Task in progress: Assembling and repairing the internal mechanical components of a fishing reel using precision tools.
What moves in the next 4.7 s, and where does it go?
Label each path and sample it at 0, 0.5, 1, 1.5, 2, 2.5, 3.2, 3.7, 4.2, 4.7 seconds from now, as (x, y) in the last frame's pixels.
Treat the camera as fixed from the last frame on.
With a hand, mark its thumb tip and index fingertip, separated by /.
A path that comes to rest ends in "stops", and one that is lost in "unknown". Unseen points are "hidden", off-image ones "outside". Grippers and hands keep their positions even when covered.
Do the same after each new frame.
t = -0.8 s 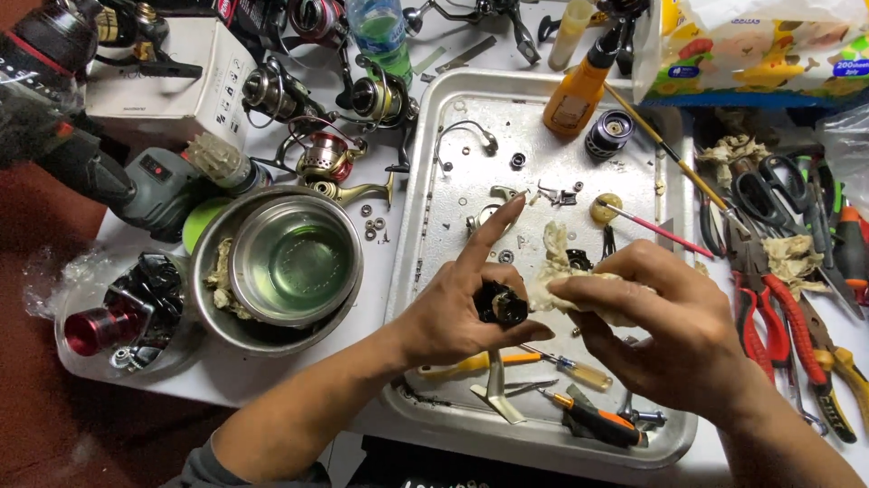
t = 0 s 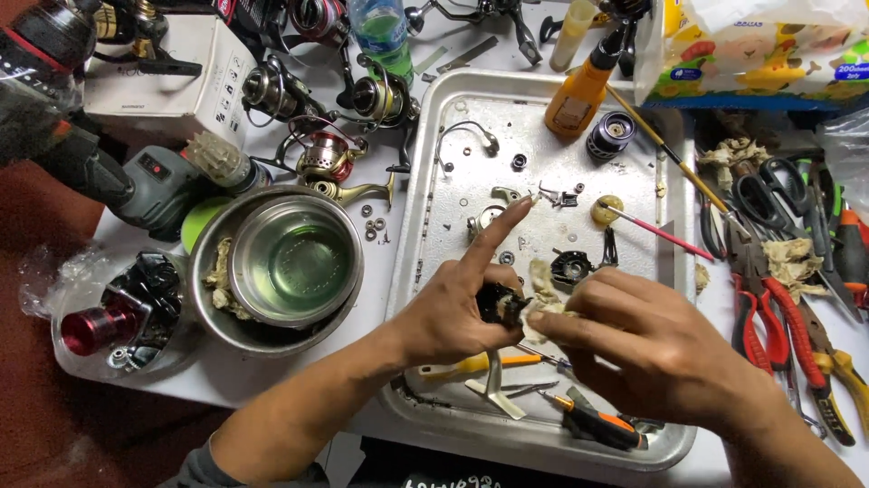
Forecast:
black and silver fishing reel body: (498, 312) (497, 315) (482, 296) (482, 303) (490, 302) (485, 297) (482, 305) (499, 320) stops
crumpled stained tissue: (547, 301) (560, 308) (558, 302) (572, 287) (551, 318) (559, 297) (567, 304) (528, 317) (517, 317) (518, 320)
left hand: (526, 329)/(524, 201) (541, 337)/(547, 270) (525, 304)/(522, 292) (522, 315)/(519, 305) (533, 318)/(528, 295) (524, 299)/(523, 295) (532, 311)/(535, 303) (536, 326)/(534, 281) (516, 299)/(519, 261) (510, 308)/(518, 257)
right hand: (561, 341)/(534, 321) (584, 305)/(557, 301) (534, 341)/(541, 273) (570, 300)/(578, 281) (555, 311)/(545, 300) (560, 307)/(548, 282) (549, 320)/(547, 289) (525, 339)/(522, 325) (517, 331)/(518, 312) (515, 322)/(518, 310)

